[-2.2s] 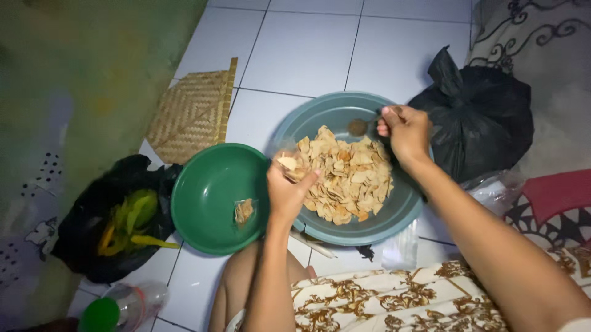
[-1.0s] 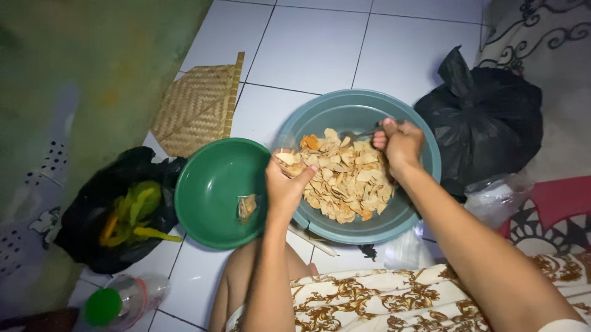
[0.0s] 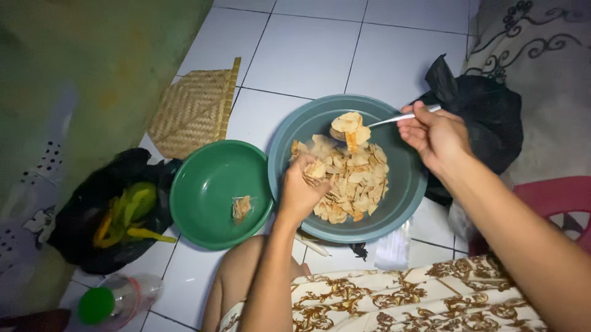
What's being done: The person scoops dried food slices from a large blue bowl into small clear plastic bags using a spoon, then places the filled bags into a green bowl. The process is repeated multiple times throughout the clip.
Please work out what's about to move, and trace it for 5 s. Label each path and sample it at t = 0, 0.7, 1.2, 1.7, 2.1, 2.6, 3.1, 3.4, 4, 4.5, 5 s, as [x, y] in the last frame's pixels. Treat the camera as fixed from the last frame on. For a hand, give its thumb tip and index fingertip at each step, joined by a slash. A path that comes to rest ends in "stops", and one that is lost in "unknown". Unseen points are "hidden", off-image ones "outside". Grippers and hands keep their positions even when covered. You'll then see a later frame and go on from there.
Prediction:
metal spoon: [383, 122] [389, 123] [395, 121] [382, 129] [377, 160] [358, 212] stops
small clear plastic bag: [316, 167] [330, 180] [331, 180] [332, 170] [321, 171] [322, 175] [321, 148] [322, 161] [335, 166] [327, 166] [330, 179]
left hand: [331, 183]/[319, 164] [340, 207]/[336, 179] [343, 210]/[336, 180] [344, 195]/[336, 169] [341, 189]/[328, 161] [348, 194]/[338, 168] [297, 157]/[339, 152] [291, 157]/[336, 150] [317, 155]/[338, 153] [294, 154]/[327, 149] [314, 156]/[334, 155]
right hand: [419, 103]/[407, 113] [413, 105]/[401, 110] [425, 97]/[410, 107] [398, 122]/[388, 123] [408, 124]/[401, 135] [339, 169]/[332, 161] [342, 140]/[337, 134] [345, 155]/[338, 145] [345, 151]/[346, 135] [339, 155]/[337, 148] [345, 160]/[344, 150]

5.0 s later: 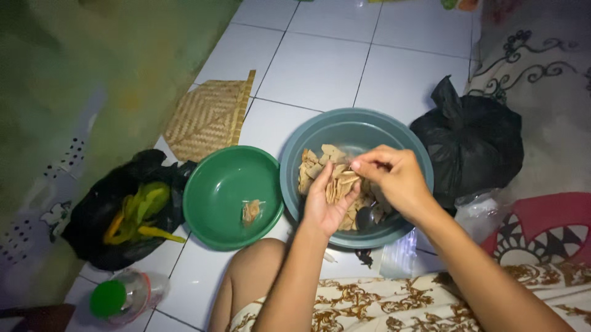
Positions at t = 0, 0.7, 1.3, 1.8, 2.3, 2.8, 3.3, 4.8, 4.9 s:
small clear plastic bag: [341, 183] [338, 184] [353, 199] [353, 197] [345, 197] [301, 183] [221, 203] [245, 207] [245, 207]
left hand: [325, 160]/[345, 160] [319, 160]/[340, 159] [352, 181]/[354, 176] [345, 176]/[348, 178] [335, 182]/[337, 175] [295, 170]/[300, 167] [223, 191]/[218, 194] [363, 184]/[360, 183] [369, 187]/[368, 185]
right hand: [357, 164]/[356, 155] [362, 165]/[357, 159] [362, 177]/[359, 177] [360, 178]/[364, 172] [343, 213]/[347, 189] [297, 181]/[311, 176] [253, 174]/[261, 160] [422, 240]/[421, 237] [422, 244]/[423, 245]

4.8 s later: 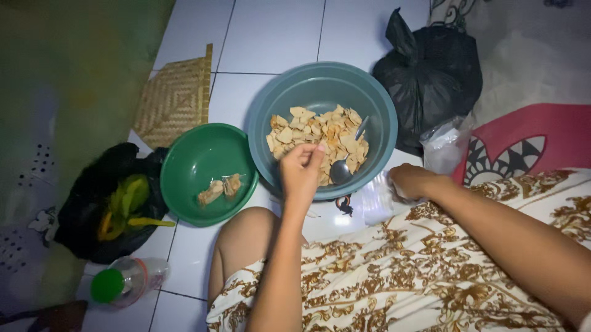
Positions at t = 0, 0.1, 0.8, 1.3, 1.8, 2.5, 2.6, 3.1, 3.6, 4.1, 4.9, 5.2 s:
metal spoon: [351, 149] [351, 149] [351, 149] [351, 149] [351, 149] [351, 149] [351, 149] [351, 149] [351, 149] [348, 153] [314, 108] [316, 122]
small clear plastic bag: hidden [384, 188] [349, 151] [345, 173] [341, 166] [338, 163] [339, 165] [333, 197] [329, 184] [256, 136] [235, 136] [242, 131]
left hand: [322, 147]/[322, 147] [329, 149]/[329, 147] [338, 161]/[340, 155] [336, 161]/[338, 158] [341, 163]/[338, 162] [339, 162]/[334, 156] [341, 164]/[338, 155] [354, 176]/[357, 167] [340, 213]/[344, 198] [286, 150]/[274, 140] [269, 143]/[254, 137] [265, 142]/[258, 136]
right hand: [398, 191]/[397, 189] [395, 195]/[396, 196] [364, 138]/[359, 138] [359, 144]/[354, 144] [357, 153]/[357, 152] [350, 162]/[344, 146] [347, 168]/[339, 155] [340, 194]/[338, 208] [358, 179]/[344, 181] [362, 128]/[361, 127] [333, 86]/[329, 89] [331, 99]/[328, 101]

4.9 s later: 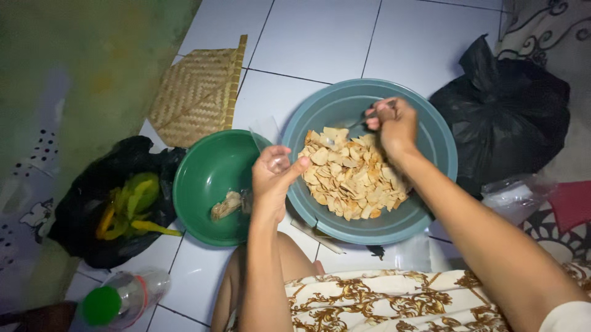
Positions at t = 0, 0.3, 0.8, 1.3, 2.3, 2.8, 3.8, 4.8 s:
metal spoon: [356, 124] [354, 139] [377, 133] [396, 97] [372, 131] [379, 153] [385, 104] [371, 121]
small clear plastic bag: [270, 148] [278, 143] [299, 156] [323, 163] [289, 155] [289, 156] [327, 170] [302, 164]
left hand: [308, 161]/[290, 151] [303, 159]/[294, 149] [320, 174]/[308, 159] [340, 191]/[328, 171] [314, 162]/[299, 151] [313, 163]/[297, 150] [345, 193]/[336, 168] [329, 171]/[311, 158]
right hand: [381, 103]/[375, 106] [374, 116]/[370, 118] [405, 103]/[399, 107] [430, 53]/[421, 56] [389, 107]/[384, 112] [395, 128]/[390, 131] [408, 66]/[399, 65] [392, 97]/[387, 102]

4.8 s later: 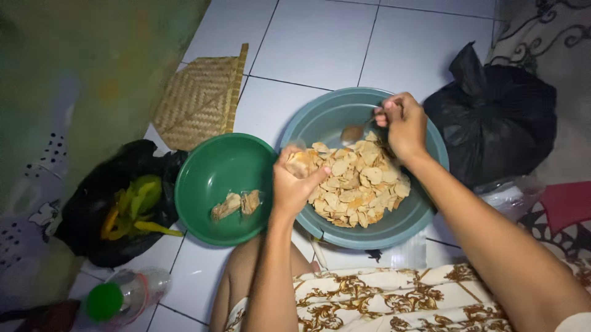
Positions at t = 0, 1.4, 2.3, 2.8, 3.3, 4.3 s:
metal spoon: [368, 123] [398, 116] [391, 112] [388, 153] hidden hidden
small clear plastic bag: [301, 162] [315, 164] [330, 170] [328, 170] [324, 173] [331, 167]
left hand: [327, 169]/[310, 156] [336, 182]/[325, 164] [343, 197]/[339, 159] [343, 190]/[337, 161] [347, 192]/[344, 169] [301, 149]/[335, 146]
right hand: [388, 100]/[383, 105] [435, 91]/[429, 91] [428, 76]/[420, 78] [418, 126]/[417, 122] [337, 174]/[323, 157] [357, 164]/[338, 142]

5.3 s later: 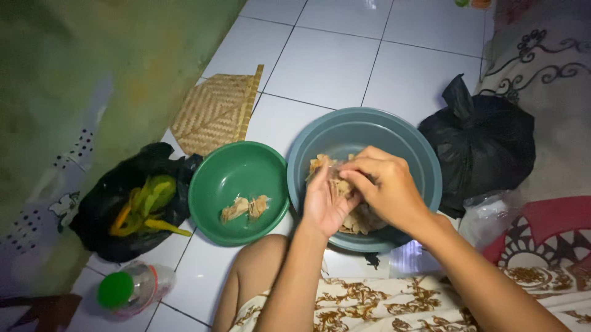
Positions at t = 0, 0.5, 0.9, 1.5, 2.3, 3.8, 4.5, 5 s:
small clear plastic bag: [340, 182] [352, 190] [352, 195] [347, 201] [266, 175] [274, 187] stops
small clear plastic bag: hidden hidden hidden hidden hidden hidden [398, 223] [375, 204]
left hand: [324, 161]/[346, 163] [343, 169]/[355, 172] [351, 181]/[352, 184] [336, 183]/[340, 175] [274, 187]/[265, 164] [365, 186]/[364, 181] [393, 212]/[397, 196] [382, 199]/[374, 188]
right hand: [350, 170]/[347, 163] [365, 171]/[362, 169] [366, 178]/[367, 170] [344, 217]/[352, 191] [299, 167]/[304, 159] [408, 246]/[405, 241] [412, 220]/[409, 230] [399, 199]/[394, 192]

